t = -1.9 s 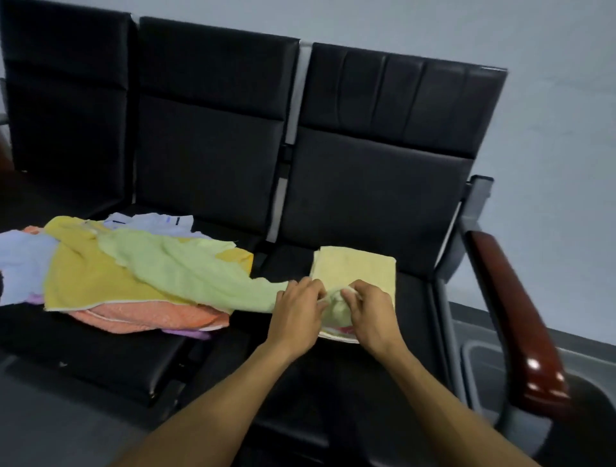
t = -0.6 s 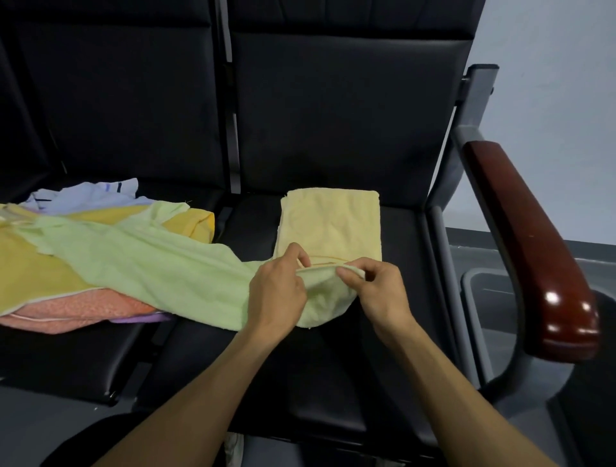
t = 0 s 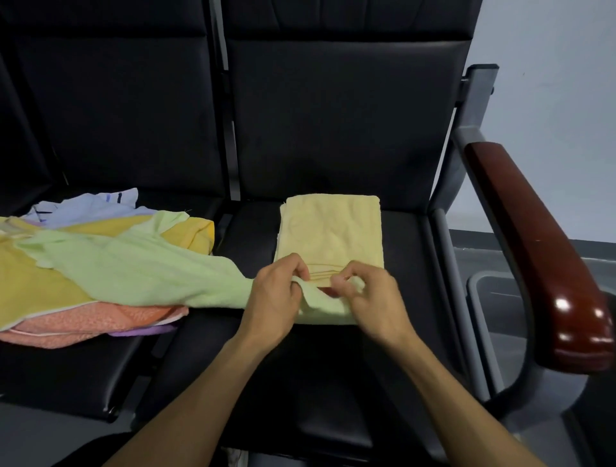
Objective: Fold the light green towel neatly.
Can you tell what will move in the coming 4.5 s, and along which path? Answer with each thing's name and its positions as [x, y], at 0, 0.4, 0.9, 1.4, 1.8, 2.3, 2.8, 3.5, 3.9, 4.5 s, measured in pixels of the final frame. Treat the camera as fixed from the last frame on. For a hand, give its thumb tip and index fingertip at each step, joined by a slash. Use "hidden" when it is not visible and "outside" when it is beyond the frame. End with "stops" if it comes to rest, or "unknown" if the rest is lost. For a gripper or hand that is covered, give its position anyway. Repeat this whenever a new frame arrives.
light green towel: [188, 277] [185, 280] [212, 286] [215, 289] [229, 282] [237, 293] [240, 298] [311, 318] [330, 311] [336, 347]
left hand: [285, 285]/[302, 281] [285, 278]/[289, 270] [272, 278]/[281, 269] [307, 280]/[310, 282] [326, 280]/[327, 283] [319, 286]/[326, 285] [316, 288]/[319, 280] [293, 281]/[298, 271] [298, 281]/[305, 281] [339, 311]/[342, 292]
right hand: [334, 275]/[335, 287] [306, 316]/[321, 297] [394, 256]/[388, 263] [338, 282]/[341, 293] [313, 286]/[319, 281] [323, 300]/[328, 287] [324, 293]/[330, 291] [359, 262]/[360, 267] [383, 274]/[374, 272] [328, 295]/[339, 300]

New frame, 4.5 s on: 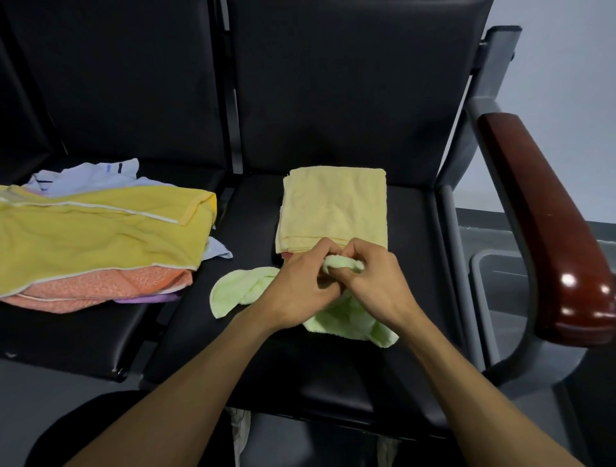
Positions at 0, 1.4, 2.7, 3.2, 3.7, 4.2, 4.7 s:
light green towel: [337, 316] [333, 298] [330, 305] [313, 290] [305, 304] stops
left hand: [341, 282]/[345, 264] [317, 244]/[312, 255] [339, 262]/[335, 251] [277, 252]/[284, 243] [231, 273]/[236, 263] [209, 273]/[214, 265] [200, 271]/[207, 258]
right hand: [331, 266]/[341, 271] [356, 259]/[343, 250] [330, 256]/[341, 261] [345, 275]/[363, 292] [364, 309]/[383, 321] [426, 310]/[410, 309] [417, 302]/[420, 303]

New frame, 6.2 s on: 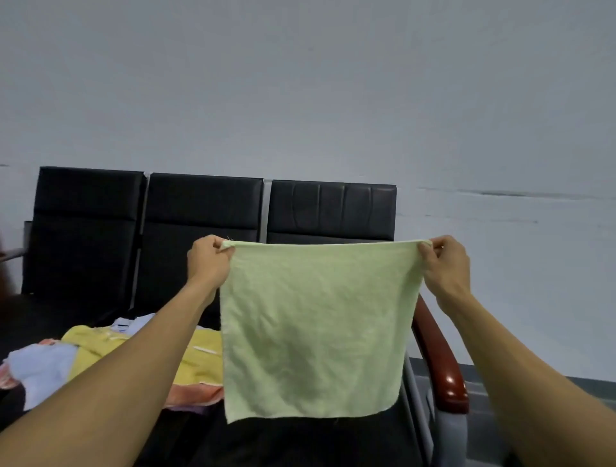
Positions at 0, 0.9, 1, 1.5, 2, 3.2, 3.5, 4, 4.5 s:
light green towel: [316, 329] [325, 426] [326, 418] [325, 435] [325, 455] [324, 455] [326, 458] [316, 451] [313, 443]
left hand: [228, 244]/[231, 245] [249, 320]/[250, 327] [253, 331]/[252, 338] [273, 358]/[274, 366] [321, 393]/[314, 397] [329, 417]/[320, 408] [323, 437]/[321, 423] [286, 392]/[287, 385] [284, 381]/[285, 377]
right hand: [425, 242]/[424, 248] [417, 319]/[417, 324] [408, 332]/[408, 338] [382, 364]/[382, 373] [325, 390]/[328, 394] [331, 413]/[321, 392] [346, 404]/[334, 385] [339, 399]/[349, 405] [337, 391]/[351, 401]

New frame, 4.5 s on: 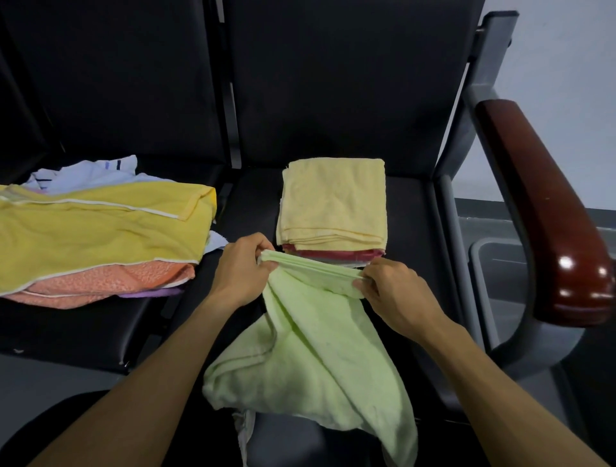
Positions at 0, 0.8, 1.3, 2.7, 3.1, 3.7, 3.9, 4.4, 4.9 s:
light green towel: [318, 347] [314, 339] [311, 336] [309, 285] [338, 201] [326, 378] [335, 333] [329, 337] [328, 357]
left hand: [273, 260]/[274, 257] [273, 247]/[274, 240] [270, 236]/[276, 232] outside [191, 13]/[217, 24] [259, 147]/[269, 170] [280, 214]/[279, 235] [290, 208]/[300, 230] [293, 311]/[309, 284]
right hand: [355, 276]/[377, 293] [351, 266]/[371, 280] [369, 247]/[367, 256] outside/[545, 6] outside/[524, 41] [483, 131]/[471, 157] [412, 204]/[413, 226] [396, 214]/[380, 243] [364, 303]/[376, 281]

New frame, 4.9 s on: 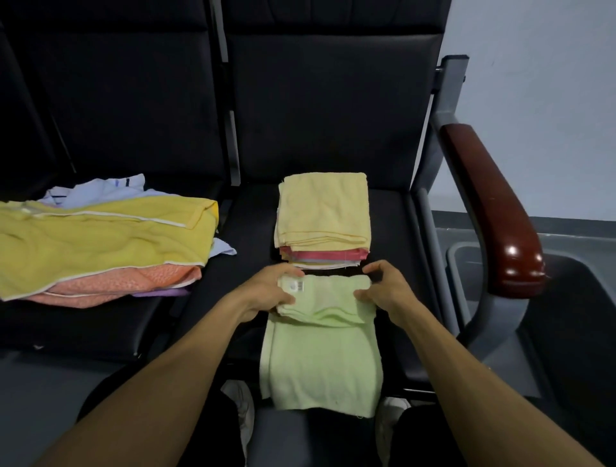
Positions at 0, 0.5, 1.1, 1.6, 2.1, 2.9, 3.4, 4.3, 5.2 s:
light green towel: [322, 342] [327, 328] [322, 294] [323, 295] [324, 295] [323, 297] [324, 253] [323, 183] [323, 181]
left hand: [291, 302]/[304, 279] [293, 287]/[307, 275] [292, 272]/[309, 239] [302, 272]/[306, 257] [298, 298]/[307, 265] [297, 264]/[289, 247] [288, 225]/[279, 223] [320, 178]/[315, 164] [153, 253]/[155, 244]
right hand: [353, 294]/[362, 275] [360, 290]/[349, 267] [357, 272]/[346, 240] [356, 280]/[349, 254] [356, 308]/[343, 265] [346, 271]/[351, 251] [360, 222]/[364, 217] [326, 177]/[341, 162] [178, 266]/[183, 252]

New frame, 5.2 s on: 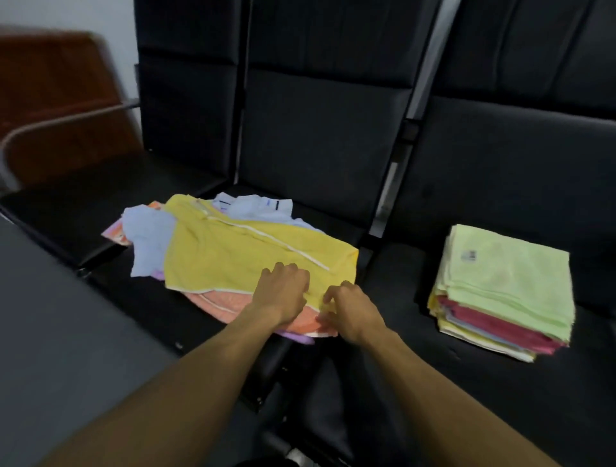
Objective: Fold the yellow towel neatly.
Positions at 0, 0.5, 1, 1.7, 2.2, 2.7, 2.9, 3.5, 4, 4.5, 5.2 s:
yellow towel with white trim: [252, 252] [255, 250] [300, 252] [357, 316] [354, 311] [356, 299] [365, 296] [368, 314] [380, 317] [457, 360] [446, 370]
left hand: [302, 293]/[305, 283] [316, 304]/[315, 292] [455, 262]/[448, 268] [512, 348]/[506, 357] [531, 365]/[528, 374] [522, 376]/[520, 378] [506, 360]/[506, 362] [514, 366]/[512, 367] [494, 345]/[499, 350] [487, 351]/[495, 353] [518, 351]/[503, 360]
right hand: [319, 315]/[325, 300] [339, 310]/[335, 297] [492, 278]/[489, 294] [586, 384]/[582, 391] [540, 365]/[528, 349] [522, 385]/[526, 360] [570, 367]/[577, 377] [520, 373]/[519, 361] [581, 351]/[579, 360] [583, 362]/[586, 339] [516, 371]/[515, 342]

